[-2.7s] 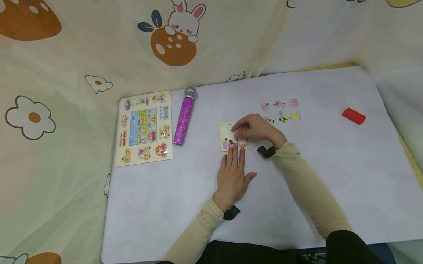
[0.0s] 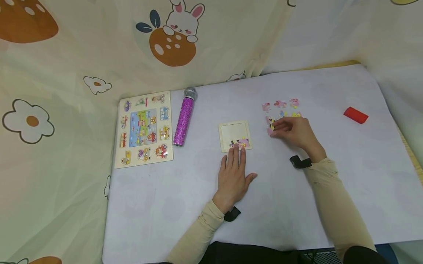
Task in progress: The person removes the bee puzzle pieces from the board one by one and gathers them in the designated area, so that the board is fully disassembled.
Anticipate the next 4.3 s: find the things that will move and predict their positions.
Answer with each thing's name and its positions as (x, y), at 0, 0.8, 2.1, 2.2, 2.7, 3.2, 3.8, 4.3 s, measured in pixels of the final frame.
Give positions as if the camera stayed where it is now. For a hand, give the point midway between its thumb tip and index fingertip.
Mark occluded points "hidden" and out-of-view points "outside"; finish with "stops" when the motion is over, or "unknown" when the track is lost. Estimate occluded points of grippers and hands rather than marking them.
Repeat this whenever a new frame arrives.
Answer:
pink and black puzzle piece: (235, 143) (235, 143) (235, 143) (235, 144) (235, 145) (234, 145) (245, 134) (271, 127)
right hand: (275, 130) (278, 134) (238, 141) (238, 142) (238, 144) (238, 144) (248, 131) (275, 126)

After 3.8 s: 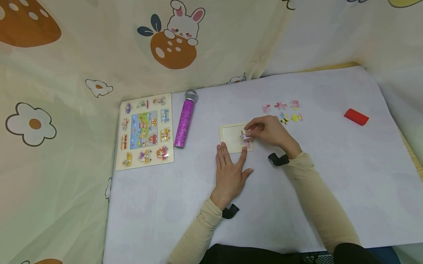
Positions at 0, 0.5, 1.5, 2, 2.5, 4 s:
pink and black puzzle piece: (245, 136) (272, 129) (290, 132) stops
right hand: (249, 132) (275, 128) (294, 132) (290, 129) (255, 139) unknown

